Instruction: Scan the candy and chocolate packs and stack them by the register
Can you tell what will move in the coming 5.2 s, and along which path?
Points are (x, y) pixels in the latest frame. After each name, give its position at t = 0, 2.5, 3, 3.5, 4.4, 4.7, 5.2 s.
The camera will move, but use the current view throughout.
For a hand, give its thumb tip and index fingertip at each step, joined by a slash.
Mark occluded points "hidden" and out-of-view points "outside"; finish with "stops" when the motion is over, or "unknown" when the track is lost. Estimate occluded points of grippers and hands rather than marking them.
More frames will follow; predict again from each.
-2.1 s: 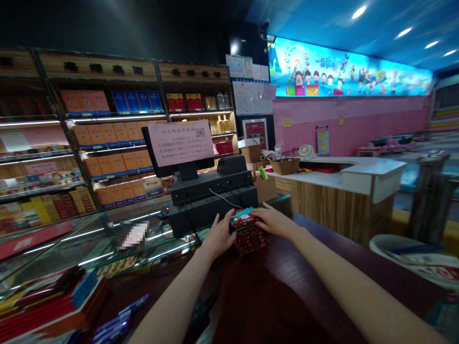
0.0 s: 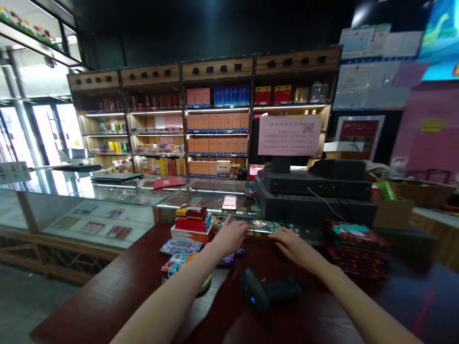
brown and yellow chocolate pack: (191, 209) (191, 209) (215, 209) (214, 209) (262, 219) (265, 221) (261, 231)
right hand: (278, 243)/(266, 239) (229, 231)/(227, 222) (228, 223)/(232, 203) (227, 220)/(231, 200) (272, 233)/(279, 216) (278, 230)/(277, 228) (273, 234)/(271, 237)

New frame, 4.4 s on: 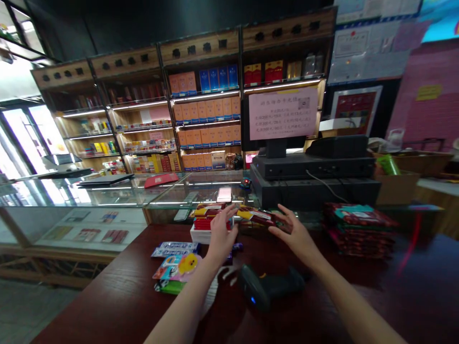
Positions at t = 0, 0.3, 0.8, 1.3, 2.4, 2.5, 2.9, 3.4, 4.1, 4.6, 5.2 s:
black handheld barcode scanner: (267, 287) (267, 287) (267, 287) (267, 287) (281, 261) (278, 263) (278, 264) (277, 271) (254, 289) (262, 288) (262, 288)
brown and yellow chocolate pack: (255, 217) (257, 221) (254, 233) (244, 225) (240, 225) (240, 224) (239, 223) (239, 223) (239, 223) (253, 233) (262, 240)
left hand: (235, 226)/(236, 208) (240, 232)/(240, 209) (240, 236)/(245, 217) (231, 233)/(232, 213) (228, 232)/(229, 214) (228, 232)/(229, 214) (227, 232)/(228, 213) (227, 233)/(228, 213) (228, 232)/(228, 213) (239, 237)/(243, 219) (246, 240)/(253, 223)
right hand: (270, 226)/(277, 206) (277, 222)/(276, 219) (272, 227)/(270, 229) (275, 252)/(271, 228) (291, 274)/(278, 250) (289, 276)/(277, 253) (288, 278)/(278, 256) (287, 285)/(274, 260) (270, 301)/(254, 275) (284, 235)/(276, 232) (283, 238)/(279, 239)

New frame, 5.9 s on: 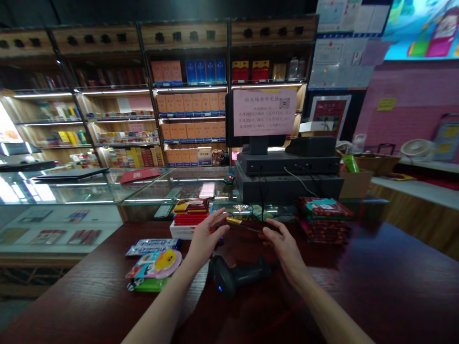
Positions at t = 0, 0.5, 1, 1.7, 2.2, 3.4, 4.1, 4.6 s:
brown and yellow chocolate pack: (243, 225) (244, 227) (253, 232) (289, 253) (323, 261) (351, 267) (344, 267) (344, 267)
left hand: (228, 227)/(225, 209) (226, 229)/(222, 211) (233, 242)/(234, 213) (272, 267)/(272, 232) (308, 274)/(302, 242) (337, 280)/(322, 249) (272, 243)/(272, 231) (216, 227)/(219, 219)
right hand: (264, 227)/(266, 221) (263, 234)/(268, 218) (273, 248)/(273, 217) (313, 276)/(299, 240) (354, 280)/(332, 245) (388, 286)/(351, 249) (306, 254)/(288, 237) (253, 237)/(241, 227)

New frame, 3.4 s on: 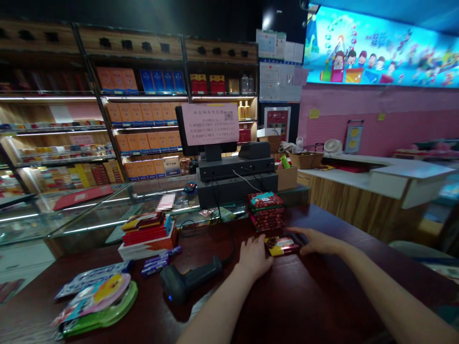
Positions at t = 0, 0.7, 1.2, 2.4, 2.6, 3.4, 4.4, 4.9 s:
brown and yellow chocolate pack: (143, 222) (143, 222) (143, 222) (143, 222) (143, 222) (151, 222) (187, 228) (188, 231)
left hand: (273, 259)/(264, 236) (219, 241)/(221, 230) (167, 238)/(172, 229) (133, 231)/(126, 210) (130, 231)/(126, 210) (135, 237)/(135, 210) (172, 238)/(173, 224) (171, 246)/(171, 221)
right hand: (305, 253)/(285, 231) (248, 243)/(236, 233) (204, 240)/(194, 232) (156, 228)/(151, 206) (156, 227)/(151, 205) (167, 229)/(164, 204) (200, 238)/(203, 223) (201, 229)/(204, 229)

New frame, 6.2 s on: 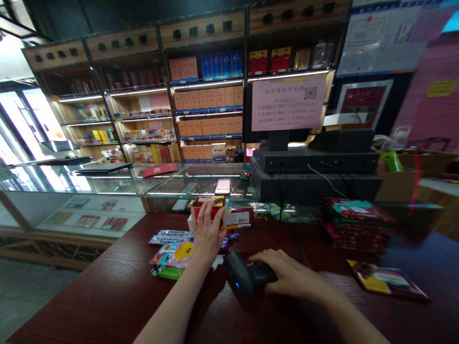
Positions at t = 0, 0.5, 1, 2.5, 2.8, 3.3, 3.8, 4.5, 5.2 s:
black handheld barcode scanner: (250, 274) (263, 254) (274, 249) (241, 280) (240, 280) (244, 279) stops
brown and yellow chocolate pack: (234, 218) (228, 216) (227, 216) (230, 217) (232, 217) (244, 225) (247, 227) (253, 221) (289, 236)
left hand: (223, 227)/(224, 208) (217, 226)/(218, 207) (215, 226)/(218, 207) (218, 226)/(219, 206) (218, 227)/(220, 207) (228, 227)/(233, 211) (229, 227)/(237, 211) (233, 225)/(231, 203) (263, 241)/(269, 213)
right hand: (270, 293)/(249, 265) (277, 268)/(263, 248) (290, 267)/(273, 245) (260, 301)/(242, 269) (253, 297)/(241, 261) (269, 224)/(265, 226) (267, 225)/(266, 229) (269, 228)/(275, 212) (315, 256)/(316, 217)

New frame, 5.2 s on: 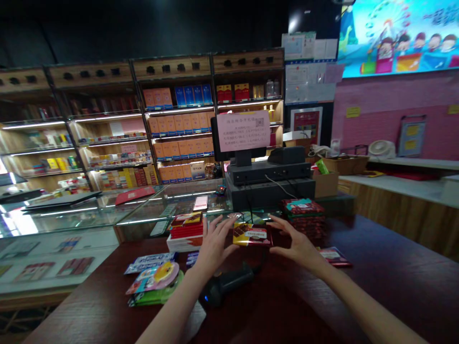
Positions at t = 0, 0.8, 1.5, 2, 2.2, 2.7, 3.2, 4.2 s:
brown and yellow chocolate pack: (251, 235) (312, 248) (324, 253) (325, 253) (326, 253) stops
left hand: (234, 245)/(236, 219) (302, 262)/(295, 233) (317, 268)/(303, 239) (318, 268)/(304, 240) (319, 269)/(304, 239) (314, 266)/(300, 236) (271, 247)/(268, 227) (186, 231)/(186, 218)
right hand: (271, 247)/(270, 216) (340, 262)/(321, 227) (352, 265)/(329, 234) (353, 266)/(329, 235) (354, 266)/(328, 235) (349, 261)/(325, 234) (306, 252)/(288, 231) (226, 238)/(216, 226)

